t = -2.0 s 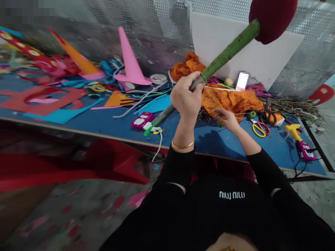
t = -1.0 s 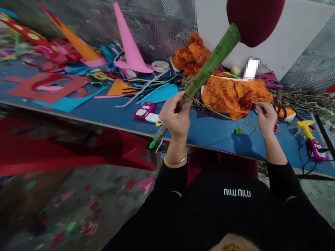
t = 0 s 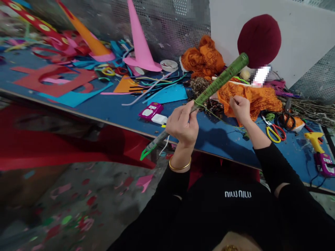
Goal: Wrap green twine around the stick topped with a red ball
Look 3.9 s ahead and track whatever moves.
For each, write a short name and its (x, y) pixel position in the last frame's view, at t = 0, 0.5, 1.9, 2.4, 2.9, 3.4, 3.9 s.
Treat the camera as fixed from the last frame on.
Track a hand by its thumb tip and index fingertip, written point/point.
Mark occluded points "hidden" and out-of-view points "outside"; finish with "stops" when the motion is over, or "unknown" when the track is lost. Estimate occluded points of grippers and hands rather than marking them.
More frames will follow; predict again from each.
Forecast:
stick topped with a red ball: (205, 96) (195, 96) (212, 112) (216, 116) (216, 102) (265, 57) (261, 68)
orange patterned cloth: (252, 100) (248, 100) hidden (233, 71) stops
left hand: (196, 108)/(193, 102) (185, 110)/(181, 103) (193, 126)/(193, 119) (195, 126)/(199, 121) (197, 117)/(198, 110) (250, 70)/(247, 61) (242, 79)/(248, 70)
right hand: (230, 99)/(237, 107) (260, 90)/(261, 97) unknown

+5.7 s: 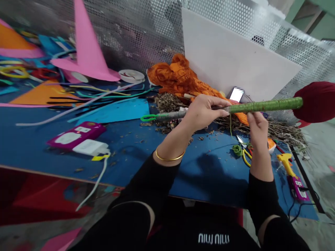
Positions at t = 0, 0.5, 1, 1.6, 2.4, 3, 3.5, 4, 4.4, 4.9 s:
stick topped with a red ball: (237, 109) (233, 109) (236, 113) (230, 115) (227, 119) (227, 119) (216, 109) (223, 114) (237, 108) (236, 108)
green twine: (237, 149) (230, 150) (225, 152) (229, 152) (234, 153) (236, 154) (263, 146) (244, 159) (243, 157) (235, 156)
left hand: (227, 114)/(232, 108) (227, 112)/(233, 107) (232, 116)/(236, 111) (230, 117)/(233, 113) (231, 121)/(232, 120) (233, 121)/(236, 122) (220, 113)/(226, 109) (219, 114)/(221, 111) (229, 114)/(233, 109) (231, 113)/(234, 108)
right hand: (246, 112)/(242, 110) (245, 130)/(233, 135) (252, 120)/(245, 131) (258, 117)/(250, 120) (254, 113)/(246, 118) (251, 110)/(246, 118) (285, 115)/(286, 122) (282, 115)/(279, 124) (255, 111)/(248, 112) (238, 126)/(230, 132)

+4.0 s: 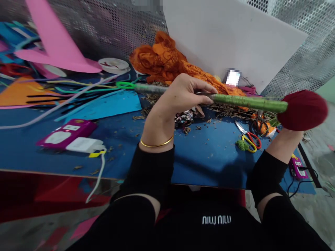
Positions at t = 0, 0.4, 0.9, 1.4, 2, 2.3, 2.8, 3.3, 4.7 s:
stick topped with a red ball: (217, 98) (233, 91) (231, 90) (230, 97) (227, 100) (224, 106) (223, 108) (224, 108) (222, 95)
green twine: (243, 144) (242, 143) (232, 142) (226, 143) (233, 143) (236, 142) (238, 143) (239, 143) hidden
left hand: (213, 99)/(216, 96) (224, 98)/(228, 92) (226, 97)/(229, 91) (227, 100)/(231, 95) (228, 102)/(231, 97) (232, 108)/(233, 105) (235, 111)/(239, 106) (235, 110)/(239, 111) (215, 99)/(217, 93)
right hand: (283, 96)/(280, 107) (253, 92)/(246, 95) (233, 110)/(225, 117) (247, 99)/(240, 114) (254, 94)/(243, 101) (251, 90)/(242, 95) (248, 87)/(242, 95) (248, 88)/(242, 96) unknown

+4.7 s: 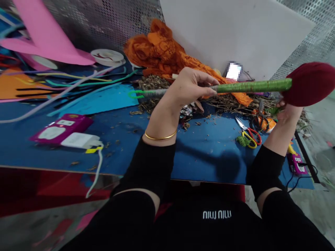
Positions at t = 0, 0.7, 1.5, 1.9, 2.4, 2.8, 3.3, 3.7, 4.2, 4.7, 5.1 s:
stick topped with a red ball: (222, 89) (235, 83) (236, 85) (236, 91) (230, 98) (223, 101) (222, 100) (206, 85) (190, 79) (223, 85) (232, 86)
green twine: hidden (241, 138) (230, 137) (226, 136) (238, 137) (238, 138) (239, 138) (242, 136) (280, 108) (261, 113) (241, 140)
left hand: (215, 94)/(218, 87) (226, 92)/(229, 88) (226, 95)/(231, 90) (228, 96)/(233, 89) (228, 101)/(233, 94) (232, 104)/(237, 100) (234, 103)/(238, 104) (217, 89)/(224, 85) (203, 84)/(207, 80) (217, 91)/(222, 82) (222, 94)/(228, 85)

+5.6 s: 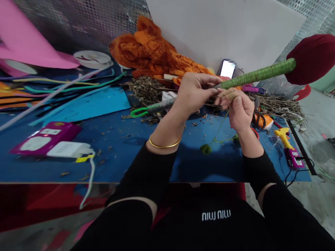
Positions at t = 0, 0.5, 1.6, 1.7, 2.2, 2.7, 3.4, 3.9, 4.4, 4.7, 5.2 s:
stick topped with a red ball: (226, 85) (228, 91) (216, 96) (215, 96) (213, 98) (198, 86) (215, 89) (224, 84) (222, 85) (223, 88) (218, 90)
green twine: (217, 139) (223, 133) (235, 135) (235, 135) (237, 136) (268, 114) (271, 106) (236, 138) (221, 141) (226, 134) (230, 137)
left hand: (223, 92)/(225, 87) (224, 95)/(228, 89) (222, 98)/(227, 92) (223, 100)/(228, 94) (224, 101)/(232, 98) (207, 88)/(213, 81) (208, 95)/(213, 88) (218, 91)/(225, 83) (219, 89)/(223, 81) (221, 92)/(226, 85) (220, 92)/(224, 87)
right hand: (236, 96)/(220, 104) (250, 88)/(232, 91) (245, 83)/(234, 92) (243, 81)/(235, 93) (242, 80)/(235, 94) (280, 87)/(278, 89) (279, 83)/(280, 89) (218, 97)/(217, 99) (241, 90)/(232, 103) (244, 88)/(235, 102) (245, 86)/(234, 97)

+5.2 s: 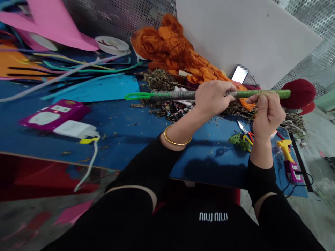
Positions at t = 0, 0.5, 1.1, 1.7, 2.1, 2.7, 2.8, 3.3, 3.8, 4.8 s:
stick topped with a red ball: (230, 94) (227, 98) (225, 98) (226, 100) (222, 93) (223, 91) (223, 92) (234, 92) (234, 89) (230, 93)
green twine: (239, 142) (241, 140) (244, 138) (245, 139) (245, 137) (254, 130) (255, 130) (242, 144) (214, 134) (235, 142)
left hand: (232, 97)/(236, 93) (231, 101)/(236, 96) (234, 103)/(241, 98) (239, 106)/(242, 105) (230, 97)/(238, 93) (216, 95)/(223, 88) (219, 96)/(225, 90) (230, 97)/(237, 91) (231, 93)/(237, 86) (231, 95)/(232, 90)
right hand: (262, 95)/(248, 104) (263, 93)/(249, 93) (262, 89)/(251, 91) (262, 90)/(248, 91) (273, 97)/(270, 105) unknown

